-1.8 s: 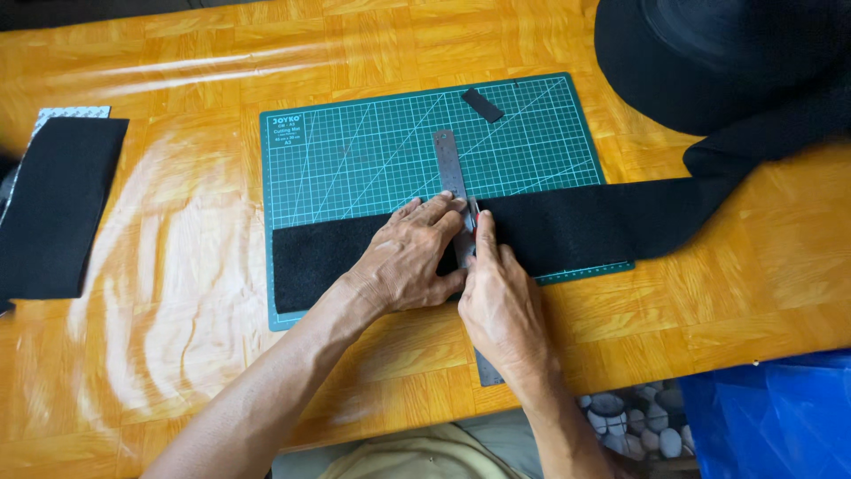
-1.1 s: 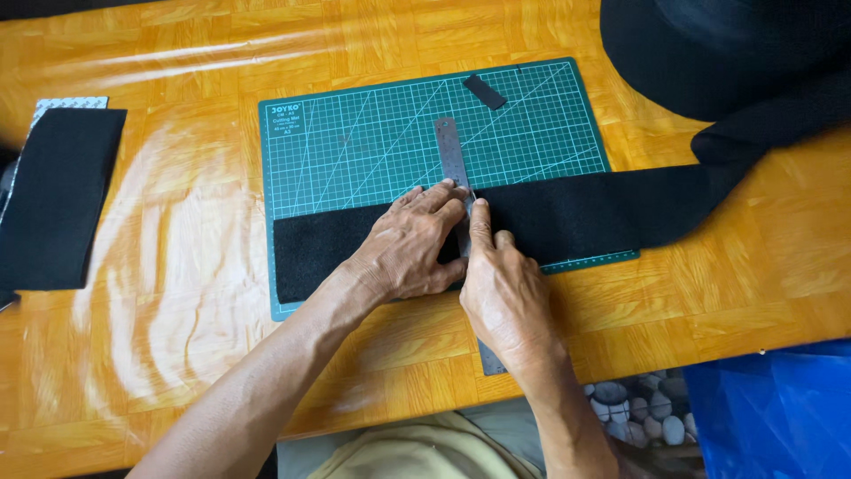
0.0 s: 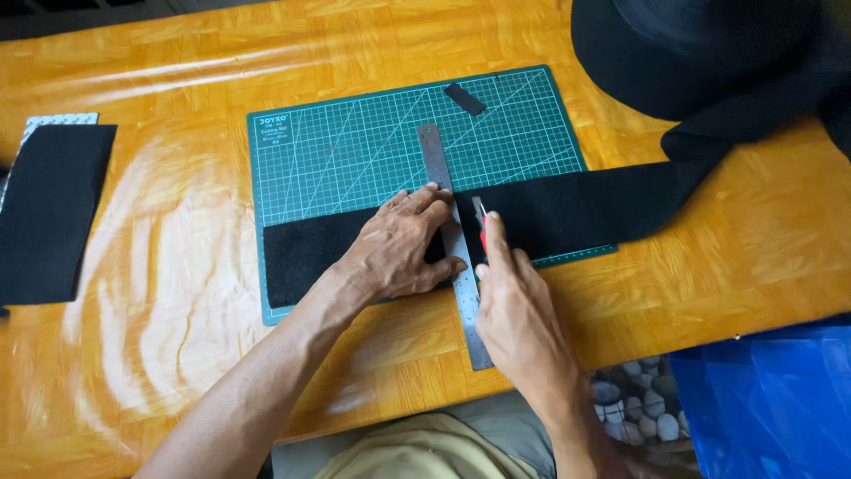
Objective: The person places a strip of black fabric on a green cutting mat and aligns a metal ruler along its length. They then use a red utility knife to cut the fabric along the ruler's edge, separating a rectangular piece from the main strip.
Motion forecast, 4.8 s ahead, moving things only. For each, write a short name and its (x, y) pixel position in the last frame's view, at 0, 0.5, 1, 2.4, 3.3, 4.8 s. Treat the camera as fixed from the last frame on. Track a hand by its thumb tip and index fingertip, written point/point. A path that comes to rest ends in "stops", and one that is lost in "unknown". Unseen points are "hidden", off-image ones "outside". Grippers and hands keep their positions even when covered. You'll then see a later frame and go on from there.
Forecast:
red utility knife: (484, 236) (455, 207) (462, 234) (458, 209) hidden (456, 213)
right hand: (482, 274)/(491, 213) (463, 259)/(463, 202) (484, 299)/(472, 233) (461, 250)/(461, 198) (492, 329)/(481, 261) (466, 265)/(464, 211)

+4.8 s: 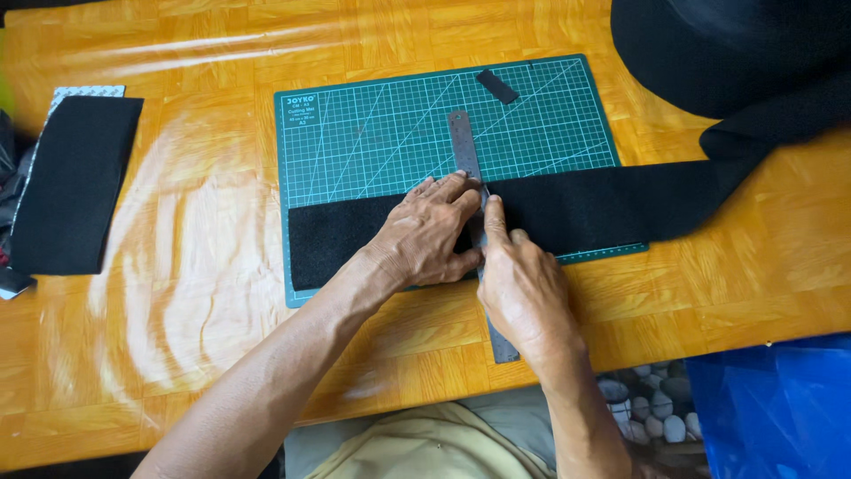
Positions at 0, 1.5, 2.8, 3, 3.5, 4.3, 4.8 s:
red utility knife: (485, 202) (493, 204) (499, 254) (500, 262) (525, 259) (515, 274) (510, 282)
right hand: (494, 256)/(493, 201) (496, 233)/(500, 185) (504, 299)/(505, 242) (521, 331)/(509, 261) (528, 310)/(531, 242) (508, 297)/(505, 237) (532, 356)/(520, 284)

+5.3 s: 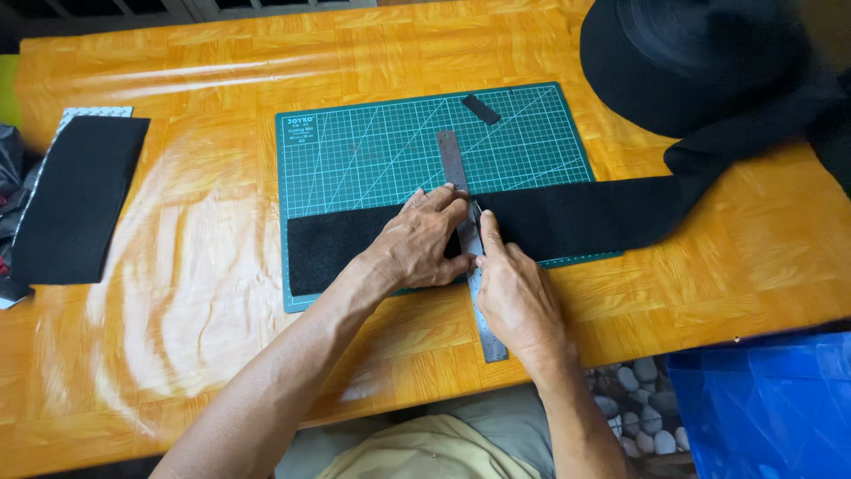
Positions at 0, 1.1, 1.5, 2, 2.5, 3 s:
red utility knife: (479, 224) (560, 256) (533, 193) (551, 218) stops
metal ruler: (469, 243) (470, 241) (470, 243) (486, 232) (495, 215) (495, 215)
rectangular black fabric piece: (362, 243) (362, 243) (362, 243) (367, 254) (355, 281) (364, 256)
left hand: (476, 263)/(463, 225) (478, 261)/(464, 222) (477, 265)/(465, 213) (415, 280)/(390, 207) (398, 269)/(395, 237) (284, 265)/(281, 248)
right hand: (486, 260)/(486, 213) (558, 286)/(567, 239) (527, 223)/(533, 183) (500, 269)/(497, 246) (423, 252)/(418, 211) (454, 215)/(446, 204)

